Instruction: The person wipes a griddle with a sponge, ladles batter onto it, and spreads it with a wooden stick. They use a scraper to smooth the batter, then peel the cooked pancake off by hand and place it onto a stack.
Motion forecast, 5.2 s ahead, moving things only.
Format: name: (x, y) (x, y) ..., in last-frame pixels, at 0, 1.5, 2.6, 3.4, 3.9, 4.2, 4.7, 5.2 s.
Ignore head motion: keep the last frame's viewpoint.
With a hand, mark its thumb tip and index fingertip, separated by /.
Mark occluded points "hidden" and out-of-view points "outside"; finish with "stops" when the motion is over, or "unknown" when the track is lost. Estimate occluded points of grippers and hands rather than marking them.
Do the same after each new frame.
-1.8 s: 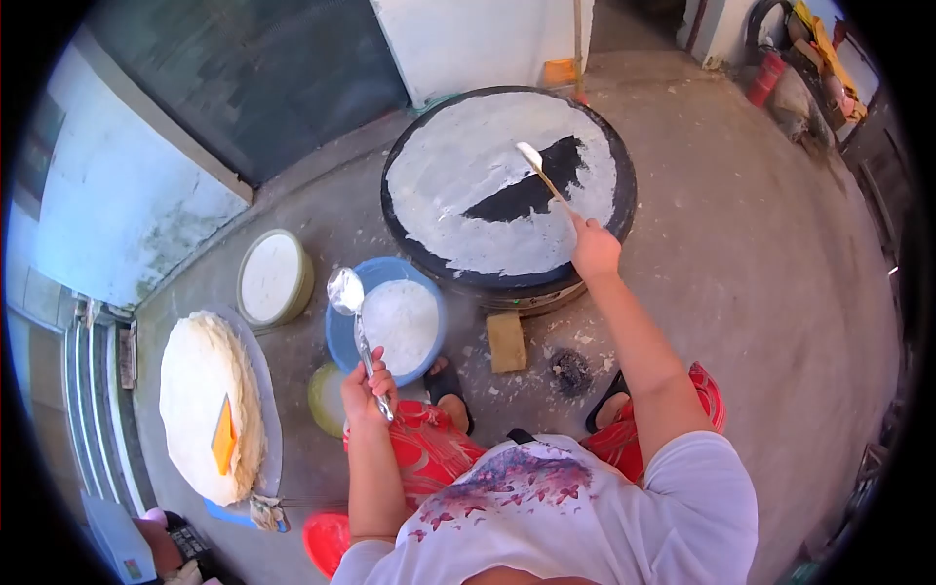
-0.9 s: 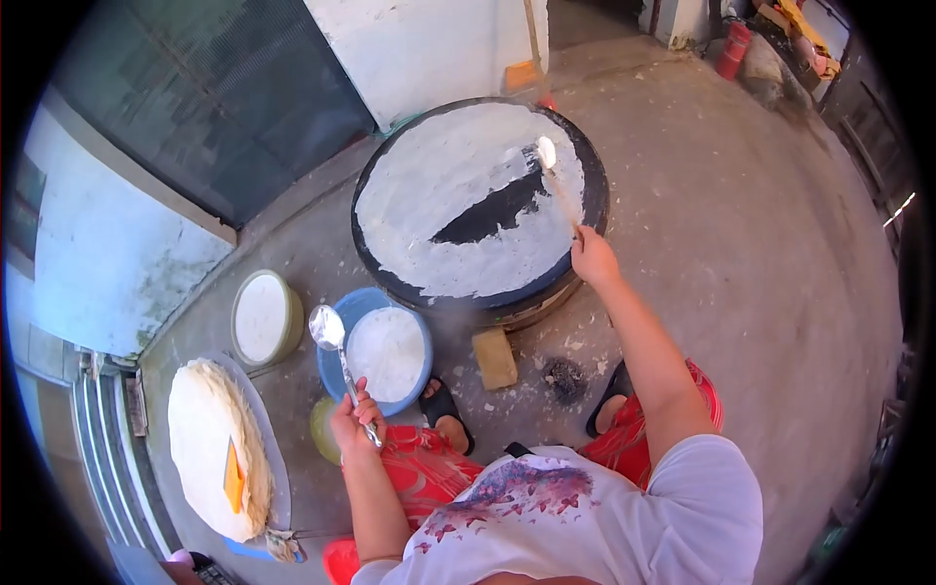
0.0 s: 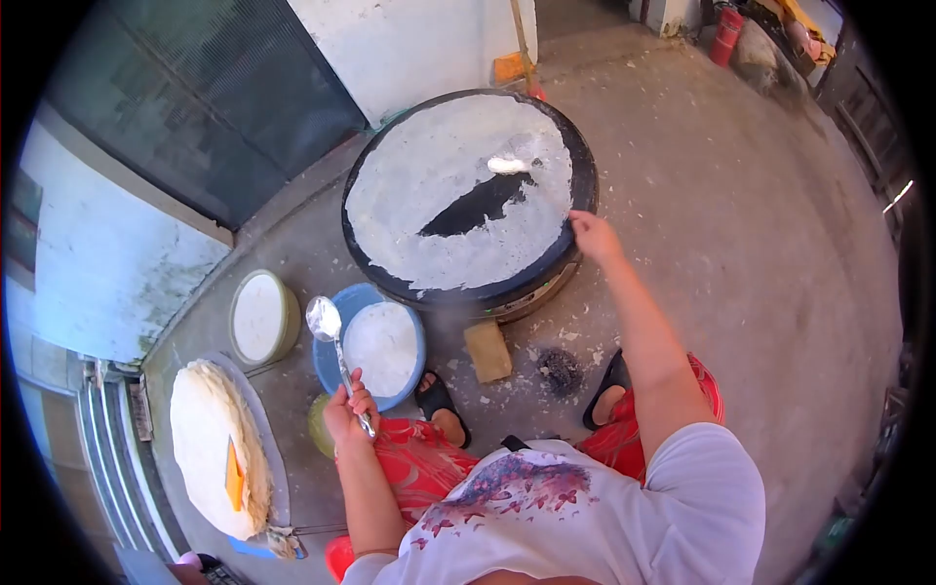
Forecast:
long wooden spreading stick: (547, 196) (504, 248) (580, 206) (565, 246) (507, 287) (506, 288) (476, 288) (311, 347)
metal ladle: (341, 360) (335, 370) (344, 365) (351, 363) (390, 344) (412, 321) (430, 304) (304, 331)
left hand: (340, 383)/(355, 370) (340, 392)/(352, 382) (343, 387)/(358, 376) (349, 387)/(367, 378) (385, 381)/(403, 376) (413, 352)/(426, 355) (433, 322)/(447, 328) (297, 368)/(314, 353)
right hand: (577, 222)/(573, 214) (536, 290)/(528, 268) (599, 248)/(599, 233) (585, 286)/(580, 274) (542, 317)/(536, 303) (537, 325)/(533, 310) (504, 325)/(499, 308) (446, 382)/(438, 372)

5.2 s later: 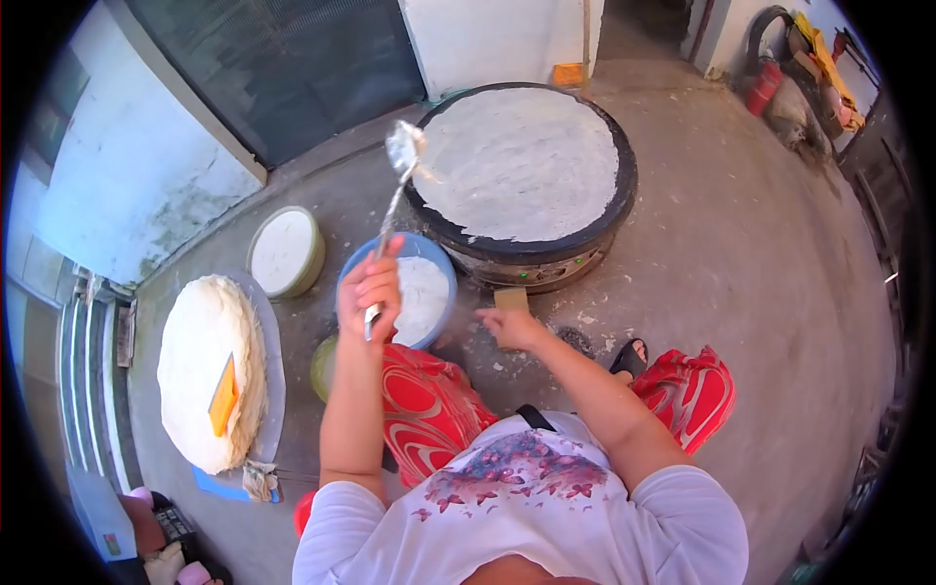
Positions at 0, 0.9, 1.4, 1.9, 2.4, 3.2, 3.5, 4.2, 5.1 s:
long wooden spreading stick: (395, 234) (498, 271) (582, 205) (583, 179) (594, 202) (599, 215) (599, 232) (580, 263) (473, 285)
metal ladle: (389, 219) (395, 328) stops
left hand: (370, 255)/(398, 239) (378, 373)/(389, 372) (359, 397)/(351, 378) (382, 397)/(359, 372) (381, 396)/(363, 371) (383, 395)/(366, 370) (384, 395)/(367, 371) (383, 395)/(367, 370) (349, 393)/(341, 371)
right hand: (486, 321)/(478, 313) (527, 332)/(524, 294) (588, 249)/(593, 223) (591, 209)/(584, 200) (603, 224)/(601, 210) (613, 255)/(610, 241) (612, 272)/(611, 258) (590, 321)/(591, 297) (524, 335)/(513, 316)

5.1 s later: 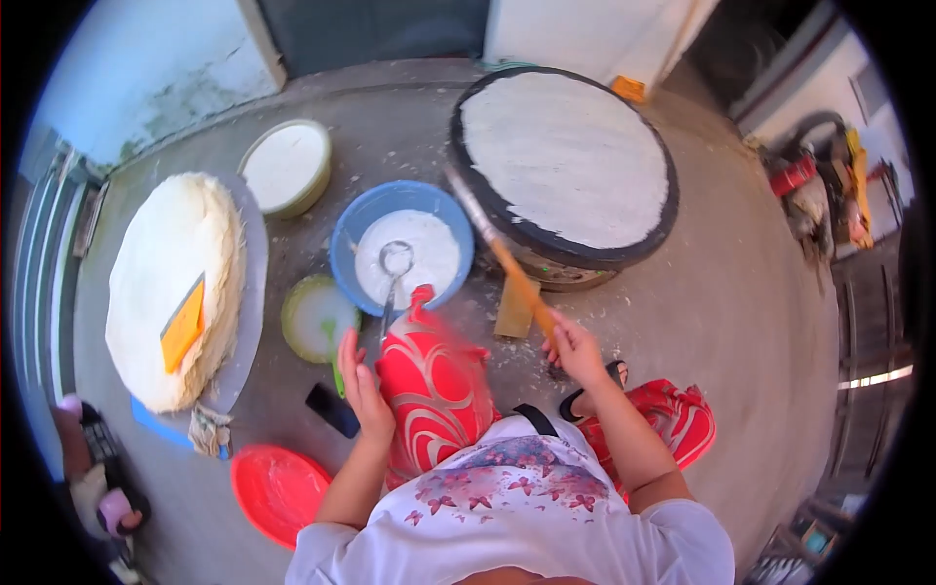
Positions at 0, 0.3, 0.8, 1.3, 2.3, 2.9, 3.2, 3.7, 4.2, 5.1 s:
long wooden spreading stick: (512, 269) (445, 257) (364, 297) (357, 303) (365, 310) (419, 282) (471, 299) (475, 296) (484, 280) (508, 233)
green silicone spatula: (335, 354) (335, 354) (331, 343) (311, 337) (334, 328) (316, 326) (329, 305) (340, 240) (355, 266) (434, 207)
left hand: (362, 365)/(353, 333) (351, 354)/(325, 342) (339, 376)/(343, 380) (325, 367)/(328, 370) (344, 375)/(348, 377) (326, 362)/(328, 367) (329, 347)/(323, 343) (335, 279)/(328, 264) (348, 285)/(345, 286) (433, 225)/(432, 229)
right hand: (552, 336)/(545, 313) (506, 295)/(492, 266) (381, 293)/(375, 293) (384, 296)/(371, 296) (385, 310)/(376, 306) (496, 313)/(484, 299) (541, 343)/(532, 327) (536, 337)/(527, 320) (544, 332)/(536, 314) (559, 304)/(555, 284)

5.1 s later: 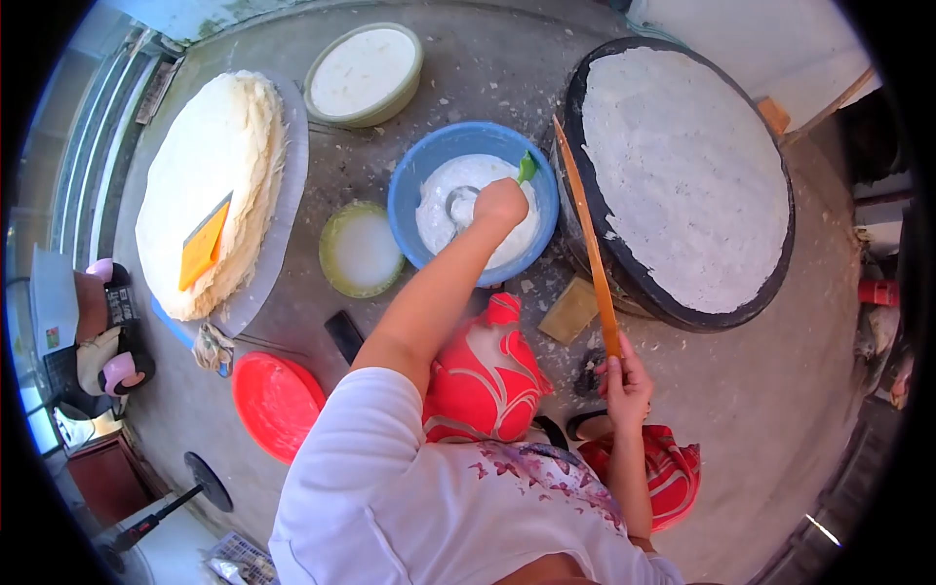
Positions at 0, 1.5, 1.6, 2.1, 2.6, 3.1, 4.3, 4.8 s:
long wooden spreading stick: (594, 254) (574, 259) (572, 259) (555, 246) (516, 229) (507, 225) stops
green silicone spatula: (519, 178) (517, 186) (513, 186) (405, 234) (368, 267) (377, 276) stops
yellow scraper with metal blade: (203, 243) (203, 243) (203, 243) (203, 243) (203, 243) (205, 240) (778, 329) (810, 233)
left hand: (512, 198)/(509, 201) (505, 204)/(505, 207) (502, 203)/(502, 207) (386, 293)/(389, 278) (360, 300)/(354, 283) (214, 258)/(205, 272) (438, 371)/(447, 330) (538, 316)/(531, 269)
right hand: (613, 360)/(620, 335) (596, 357)/(603, 330) (595, 358)/(602, 331) (563, 315)/(571, 293) (535, 331)/(545, 302) (551, 373)/(554, 358) (781, 330)/(799, 329) (814, 232)/(830, 235)

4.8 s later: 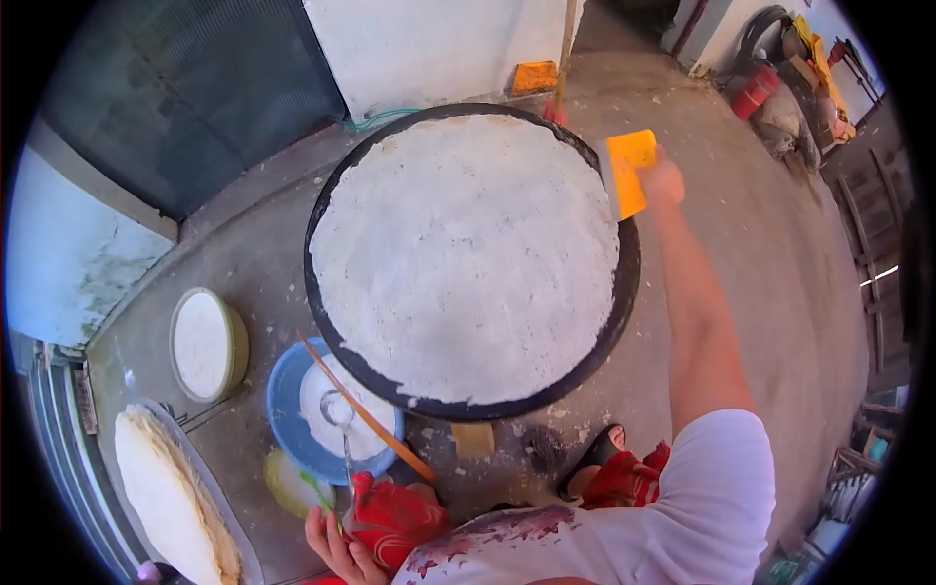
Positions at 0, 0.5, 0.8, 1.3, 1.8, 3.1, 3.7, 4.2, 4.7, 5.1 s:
yellow scraper with metal blade: (629, 173) (542, 104) (420, 98) (383, 429) (573, 304) (518, 461) (457, 401) (412, 386) (445, 364) (526, 481)
large thin pancake: (465, 257) (465, 257) (465, 257) (465, 257) (465, 257) (465, 257) (462, 250) (462, 226) (478, 228) (451, 311)
left hand: (353, 540)/(329, 513) (342, 498)/(323, 474) (340, 499)/(325, 478) (347, 540)/(327, 513) (359, 571)/(340, 550) (381, 462)/(378, 444) (406, 344)/(406, 337) (403, 273)/(401, 264) (405, 322)/(419, 309) (388, 439)/(378, 422)
right hand: (633, 167)/(654, 146) (562, 97)/(563, 76) (439, 90)/(421, 70) (338, 412)/(336, 416) (599, 301)/(616, 269) (548, 482)/(536, 479) (495, 442)/(483, 429) (433, 412)/(432, 406) (484, 395)/(476, 383) (560, 503)/(555, 480)

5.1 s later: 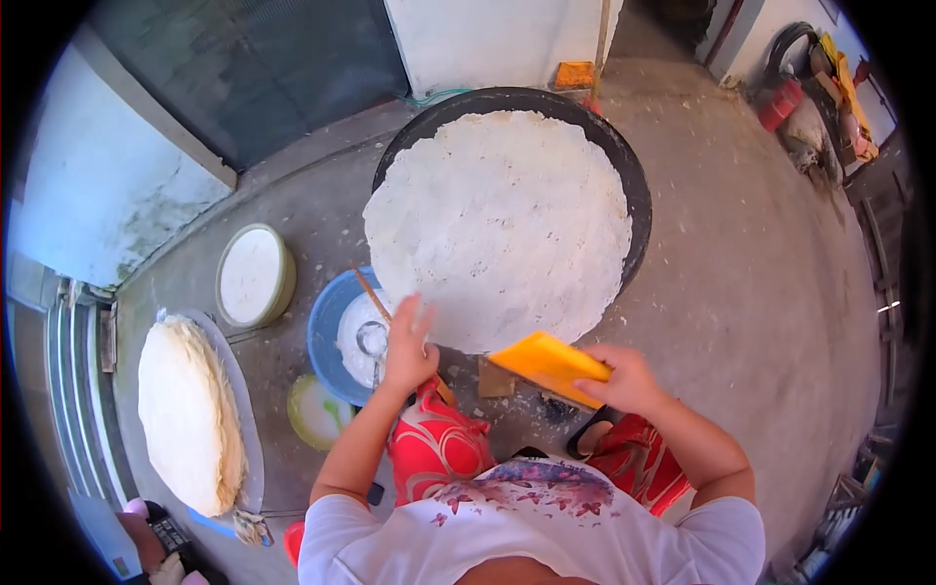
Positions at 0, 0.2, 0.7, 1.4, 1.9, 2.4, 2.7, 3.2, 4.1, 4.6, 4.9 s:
yellow scraper with metal blade: (550, 367) (564, 357) (522, 345) (135, 244) (249, 445) (398, 339) (412, 302) (210, 424) (192, 452) stops
large thin pancake: (497, 230) (491, 238) (385, 250) (118, 267) (175, 434) (185, 425) (178, 442) stops
left hand: (431, 331)/(427, 310) (395, 304)/(374, 300) (273, 199)/(275, 201) (55, 339)/(56, 332) (199, 510)/(190, 500) (202, 511)/(200, 503) (199, 489)/(192, 484) (219, 459)/(218, 452) (205, 471)/(204, 488) (217, 518)/(212, 520) (237, 535)/(230, 532)
right hand: (580, 384)/(575, 361) (604, 365)/(592, 347) (526, 278)/(532, 242) (58, 203)/(58, 188) (206, 411)/(184, 398) (370, 289)/(352, 260) (396, 278)/(405, 277) (236, 427)/(240, 406) (465, 383)/(462, 382) (472, 406)/(466, 403) (460, 415)/(453, 413)

